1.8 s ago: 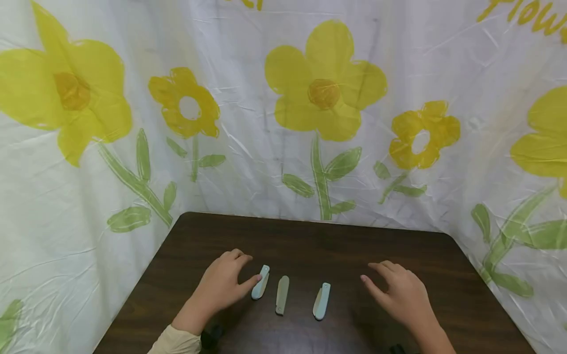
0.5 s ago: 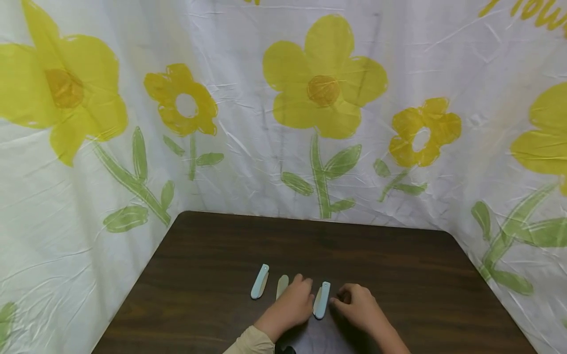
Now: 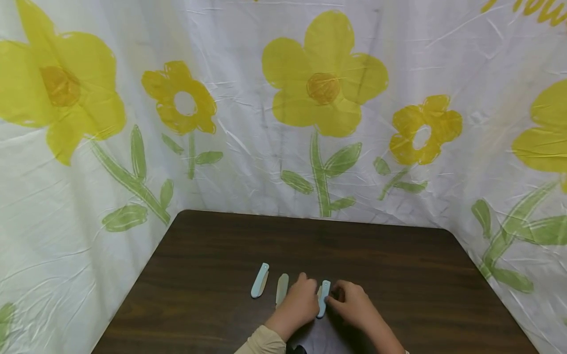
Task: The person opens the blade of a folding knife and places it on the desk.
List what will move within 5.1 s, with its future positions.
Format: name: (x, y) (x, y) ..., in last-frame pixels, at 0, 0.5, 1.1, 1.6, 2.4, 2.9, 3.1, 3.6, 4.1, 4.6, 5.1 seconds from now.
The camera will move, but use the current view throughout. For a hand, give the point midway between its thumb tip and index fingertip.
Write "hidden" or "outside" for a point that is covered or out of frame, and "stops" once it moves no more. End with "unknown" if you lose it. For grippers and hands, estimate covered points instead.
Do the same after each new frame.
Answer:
light blue folding knife: (323, 298) (325, 299) (327, 284) (327, 266) (324, 259) (326, 261) (327, 261) (328, 264) (330, 278) (329, 282) (325, 290)
left hand: (313, 297) (315, 298) (319, 287) (318, 260) (318, 258) (316, 260) (314, 261) (309, 267) (307, 278) (304, 280) (303, 285)
right hand: (324, 297) (322, 298) (322, 288) (326, 265) (324, 257) (325, 258) (327, 259) (331, 266) (332, 276) (336, 280) (330, 285)

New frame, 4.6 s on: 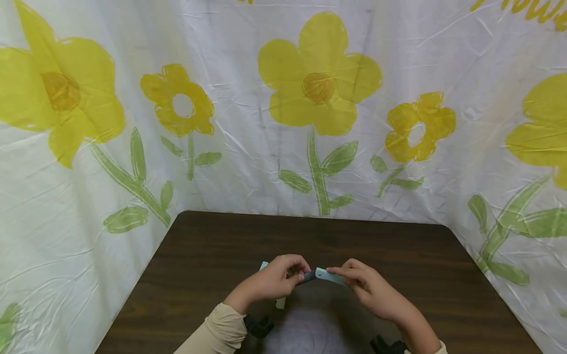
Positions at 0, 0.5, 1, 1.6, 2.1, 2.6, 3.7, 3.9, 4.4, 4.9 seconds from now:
light blue folding knife: (325, 275) (316, 283) (317, 288) (338, 286) (342, 292) (343, 295) (346, 301) (338, 304) stops
gray-green folding knife: (280, 303) (280, 303) (280, 303) (280, 303) (280, 303) (280, 303) (280, 303) (280, 303) (287, 294) (290, 291)
left hand: (303, 277) (302, 282) (302, 287) (311, 289) (318, 299) (320, 303) (294, 281) (285, 279) (279, 286) (282, 286)
right hand: (334, 276) (329, 281) (328, 287) (339, 292) (346, 301) (347, 307) (341, 299) (333, 297) (312, 299) (301, 300)

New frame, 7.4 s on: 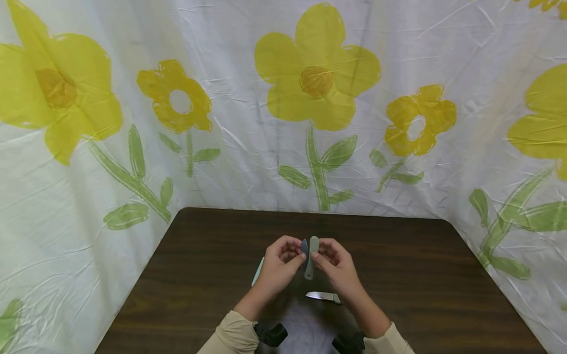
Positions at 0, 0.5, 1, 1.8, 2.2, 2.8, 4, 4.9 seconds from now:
gray-green folding knife: (312, 258) (309, 257) (315, 256) (319, 256) (318, 257) (311, 250) (317, 261) (339, 279)
left hand: (301, 251) (299, 247) (292, 243) (286, 242) (285, 241) (274, 235) (283, 245) (299, 270)
right hand: (309, 250) (306, 245) (318, 243) (329, 245) (331, 245) (331, 248) (333, 268) (353, 284)

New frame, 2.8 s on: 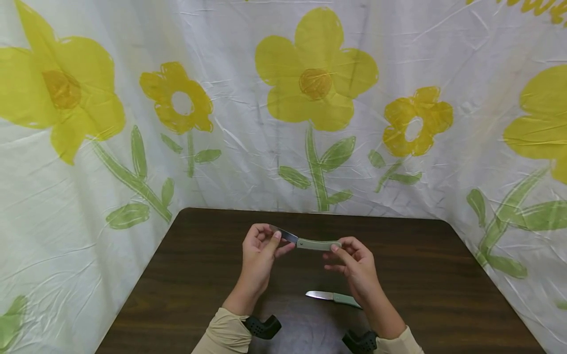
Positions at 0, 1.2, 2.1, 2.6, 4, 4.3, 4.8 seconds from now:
gray-green folding knife: (310, 245) (316, 257) (335, 276) (338, 281) (337, 281) (313, 276) (313, 276)
light blue folding knife: (258, 272) (258, 272) (258, 272) (258, 272) hidden (266, 262) (262, 267)
left hand: (274, 234) (282, 244) (299, 269) (300, 277) (288, 268) (267, 263) (260, 268)
right hand: (330, 247) (332, 267) (352, 283) (355, 288) (352, 283) (342, 277) (315, 271)

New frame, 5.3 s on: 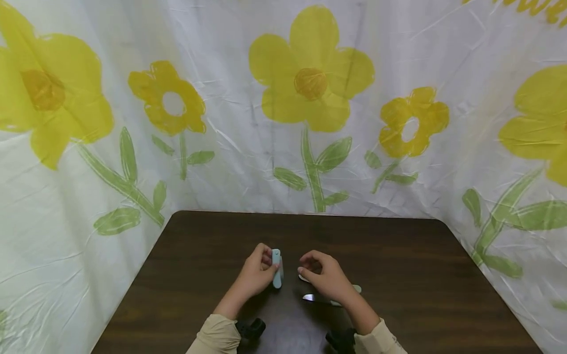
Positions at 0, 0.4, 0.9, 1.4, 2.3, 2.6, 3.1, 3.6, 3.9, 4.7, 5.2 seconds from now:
light blue folding knife: (277, 268) (292, 261) (296, 260) (298, 260) (299, 264) (301, 270) (299, 273) (299, 274) (302, 276) (306, 294) (311, 272)
left hand: (273, 261) (287, 254) (291, 253) (294, 252) (297, 264) (299, 273) (296, 273) (295, 273) (297, 275) (300, 290) (303, 271)
right hand: (295, 267) (294, 258) (296, 262) (299, 262) (309, 274) (314, 282) (313, 283) (311, 282) (313, 283) (314, 295) (326, 271)

